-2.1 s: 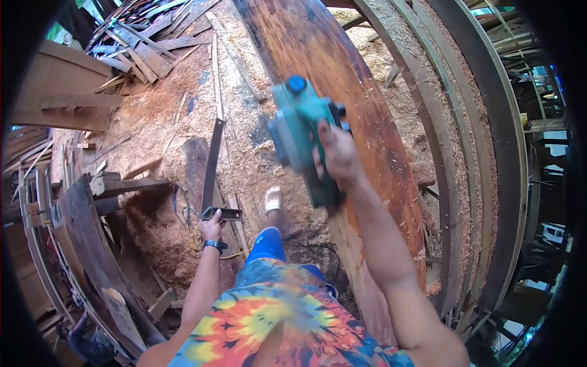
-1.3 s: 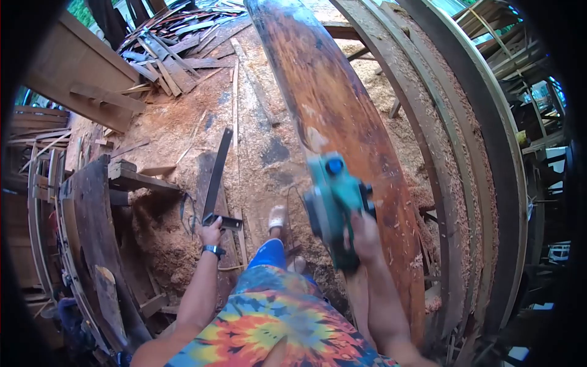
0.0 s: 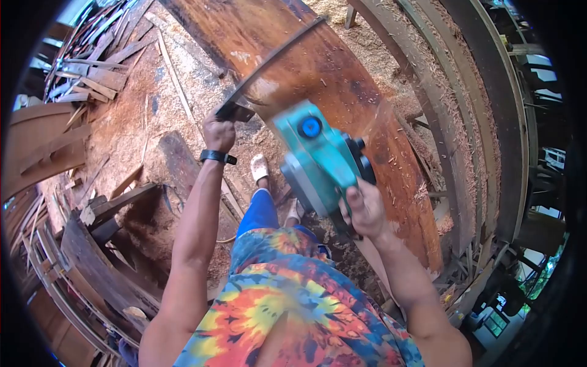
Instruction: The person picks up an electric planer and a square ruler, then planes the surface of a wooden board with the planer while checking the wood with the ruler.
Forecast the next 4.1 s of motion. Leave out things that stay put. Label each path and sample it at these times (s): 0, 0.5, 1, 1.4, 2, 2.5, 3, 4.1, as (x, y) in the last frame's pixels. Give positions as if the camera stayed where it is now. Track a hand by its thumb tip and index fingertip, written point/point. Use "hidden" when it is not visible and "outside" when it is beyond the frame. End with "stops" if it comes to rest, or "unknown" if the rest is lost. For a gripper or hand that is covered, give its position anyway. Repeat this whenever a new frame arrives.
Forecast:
teal electric planer: (323, 163) (210, 40) (346, 205) (399, 278) (357, 191) (230, 26) (308, 161) (198, 46)
metal L-shaped square ruler: (261, 70) (130, 138) (184, 147) (237, 152) (173, 165) (137, 179) (147, 181) (176, 183)
left hand: (228, 119)/(232, 103) (154, 158)/(149, 157) (203, 187)/(197, 184) (248, 193)/(240, 191) (201, 198)/(195, 197) (167, 202)/(162, 200) (177, 207)/(172, 207) (185, 199)/(183, 202)
right hand: (352, 188)/(342, 197) (187, 13)/(196, 32) (359, 211)/(350, 206) (415, 304)/(405, 296) (379, 198)/(369, 203) outside/(224, 10) (329, 161)/(314, 164) (208, 41)/(217, 61)

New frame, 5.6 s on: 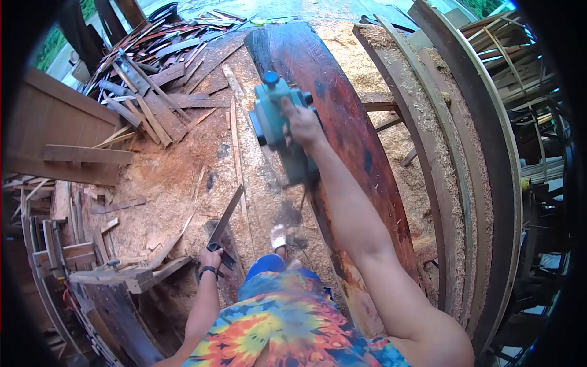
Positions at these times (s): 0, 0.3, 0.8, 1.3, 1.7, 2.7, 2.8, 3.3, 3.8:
teal electric planer: (283, 121) (307, 180) (321, 209) (289, 133) (348, 278) (281, 105) (298, 140) (340, 273) (281, 97)
metal L-shaped square ruler: (223, 223) (220, 251) (224, 258) (213, 217) (223, 250) (209, 231) (211, 234) (232, 233) (216, 234)
left hand: (222, 249)/(216, 248) (220, 273)/(212, 272) (224, 273)/(219, 275) (211, 241)/(203, 241) (221, 267)/(215, 269) (209, 254)/(202, 255) (210, 254)/(203, 256) (228, 254)/(220, 252) (214, 256)/(209, 256)
right hand: (285, 98)/(282, 116) (320, 170)/(312, 183) (340, 217)/(329, 224) (295, 104)/(292, 123) (366, 307)/(353, 301) (278, 76)/(279, 93) (299, 122)/(295, 138) (353, 307)/(346, 306) (275, 71)/(275, 91)

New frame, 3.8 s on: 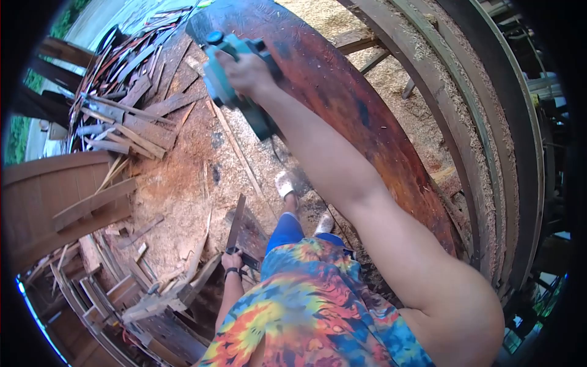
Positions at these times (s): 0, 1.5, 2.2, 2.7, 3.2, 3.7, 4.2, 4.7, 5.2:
teal electric planer: (238, 78) (234, 63) (402, 284) (401, 286) (289, 138) (217, 57) (314, 177) (206, 48) (185, 21)
metal L-shaped square ruler: (235, 229) (219, 215) (252, 233) (258, 235) (237, 244) (206, 225) (218, 212) (207, 191) (178, 178)
left hand: (240, 251)/(235, 253) (227, 235)/(222, 237) (255, 250)/(250, 251) (261, 254)/(256, 256) (243, 256)/(241, 257) (217, 246)/(213, 247) (226, 230)/(224, 233) (213, 209)/(211, 211) (184, 194)/(182, 196)
right hand: (217, 54)/(230, 73) (209, 39)/(224, 61) (419, 314)/(406, 303) (419, 314)/(405, 307) (289, 115)/(299, 140) (200, 35)/(206, 50) (338, 208)/(335, 214) (201, 39)/(212, 53) (175, 9)/(183, 22)

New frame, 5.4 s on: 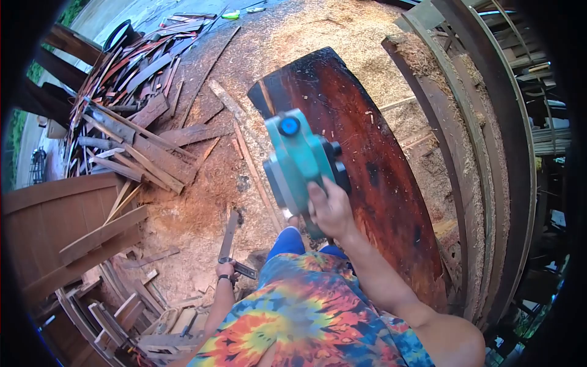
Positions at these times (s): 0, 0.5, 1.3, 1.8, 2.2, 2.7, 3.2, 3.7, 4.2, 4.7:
teal electric planer: (303, 167) (258, 77) (330, 201) (316, 172) (261, 85) (309, 162) (259, 79) (358, 248) (395, 322) (380, 273)
metal L-shaped square ruler: (227, 242) (221, 220) (273, 73) (281, 76) (179, 108) (199, 192) (208, 195) (232, 236) (262, 253) (252, 248)
left hand: (233, 261)/(231, 261) (228, 241)/(224, 240) (242, 107)/(243, 98) (244, 108)/(248, 102) (196, 139)/(193, 139) (213, 210)/(210, 211) (221, 213)/(219, 214) (244, 248)/(242, 248) (267, 265)/(266, 264) (258, 263)/(256, 261)
right hand: (312, 186)/(308, 188) (248, 49)/(254, 70) (346, 242)/(340, 238) (328, 208)/(329, 212) (254, 59)/(261, 81) (327, 191)/(319, 186) (246, 47)/(253, 70) (366, 259)/(359, 254) (408, 345)/(398, 338) (397, 284)/(383, 281)

